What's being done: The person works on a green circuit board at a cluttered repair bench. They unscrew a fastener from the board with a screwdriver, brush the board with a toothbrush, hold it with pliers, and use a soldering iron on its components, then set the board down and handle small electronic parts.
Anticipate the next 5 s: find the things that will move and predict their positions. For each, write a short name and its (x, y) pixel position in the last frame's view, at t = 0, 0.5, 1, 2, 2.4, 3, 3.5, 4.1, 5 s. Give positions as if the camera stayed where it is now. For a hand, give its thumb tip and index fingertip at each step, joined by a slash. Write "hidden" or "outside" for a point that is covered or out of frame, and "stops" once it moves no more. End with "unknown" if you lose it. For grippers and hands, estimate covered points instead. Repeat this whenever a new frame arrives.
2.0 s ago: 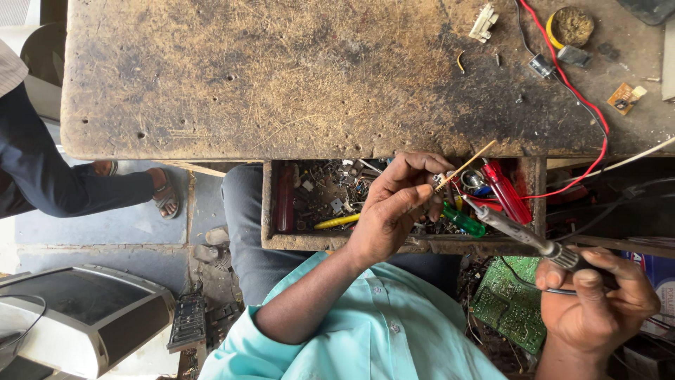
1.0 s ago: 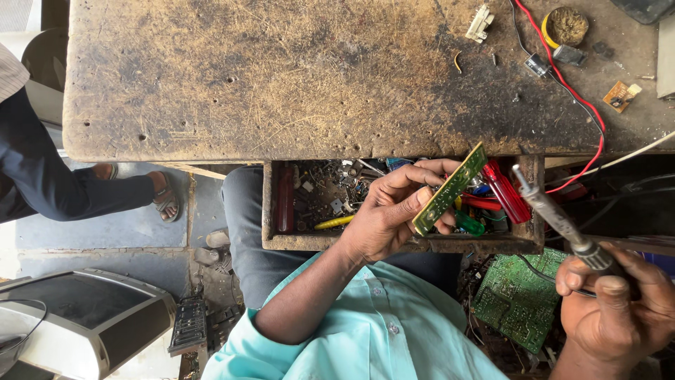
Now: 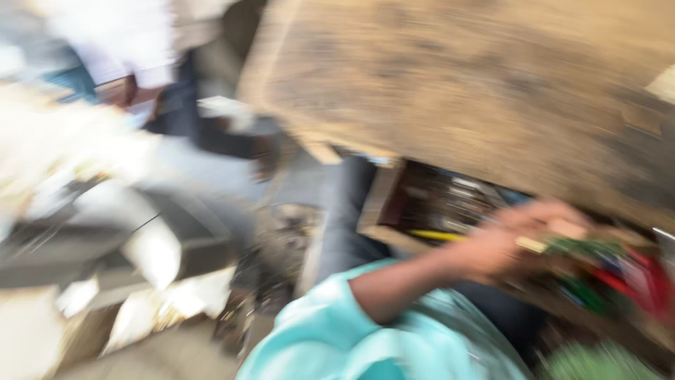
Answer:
narrow green and brown circuit board: (575, 248) (573, 215) (571, 179) (569, 190) (579, 188) (579, 202) (576, 207) (608, 192) (618, 205)
soldering iron: hidden hidden outside (639, 300) (645, 304) (655, 303) (652, 306) (662, 304) (661, 304)
left hand: (566, 253)/(577, 231) (538, 212)/(538, 182) (558, 173)/(562, 172) (556, 170)/(561, 176) (559, 177)/(570, 183) (560, 190)/(576, 195) (548, 170)/(575, 204) (570, 210)/(596, 191) (571, 219)/(594, 200)

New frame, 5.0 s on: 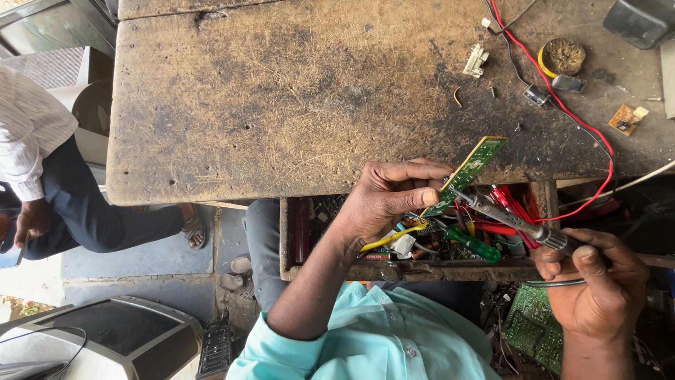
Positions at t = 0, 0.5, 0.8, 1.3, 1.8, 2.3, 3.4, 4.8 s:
narrow green and brown circuit board: (464, 175) (465, 178) (465, 179) (463, 177) (462, 178) (465, 159) (450, 140) (449, 148)
soldering iron: (541, 233) (538, 231) (535, 230) (529, 226) (530, 229) (535, 215) (522, 190) (540, 179)
left hand: (436, 201)/(449, 177) (435, 201)/(448, 178) (435, 202)/(449, 179) (436, 202)/(448, 179) (439, 204)/(448, 180) (445, 189)/(451, 162) (432, 155)/(443, 145) (431, 158)/(441, 150)
right hand: (586, 255)/(573, 249) (581, 248)/(566, 238) (579, 247)/(565, 236) (571, 245)/(560, 232) (570, 246)/(561, 237) (568, 226)/(556, 220) (554, 202)/(546, 189) (574, 187)/(568, 178)

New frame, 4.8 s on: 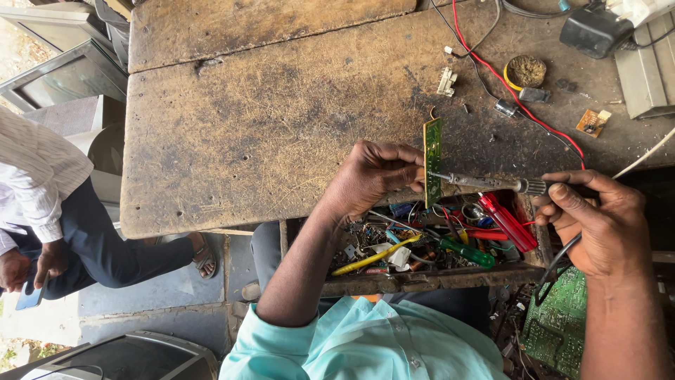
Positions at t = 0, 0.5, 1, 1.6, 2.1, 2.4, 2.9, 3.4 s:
narrow green and brown circuit board: (432, 163) (430, 166) (431, 149) (439, 135) stops
soldering iron: (521, 186) (518, 188) (521, 183) outside (662, 118) (656, 121) stops
small electronic component with pins: hidden hidden hidden hidden (422, 151) (425, 154) (440, 161) (424, 149)
left hand: (418, 173)/(427, 165) (420, 180)/(427, 174) (416, 162)/(418, 160) (409, 155)/(416, 149) (412, 152)/(423, 145) (416, 153)/(429, 146) (424, 168)/(434, 159) (414, 146)/(424, 143)
right hand: (558, 190)/(552, 182) (553, 192)/(548, 184) (561, 191)/(556, 186) outside (674, 161)/outside (620, 180)/(631, 170) (433, 172)/(438, 167) (470, 177)/(477, 173)

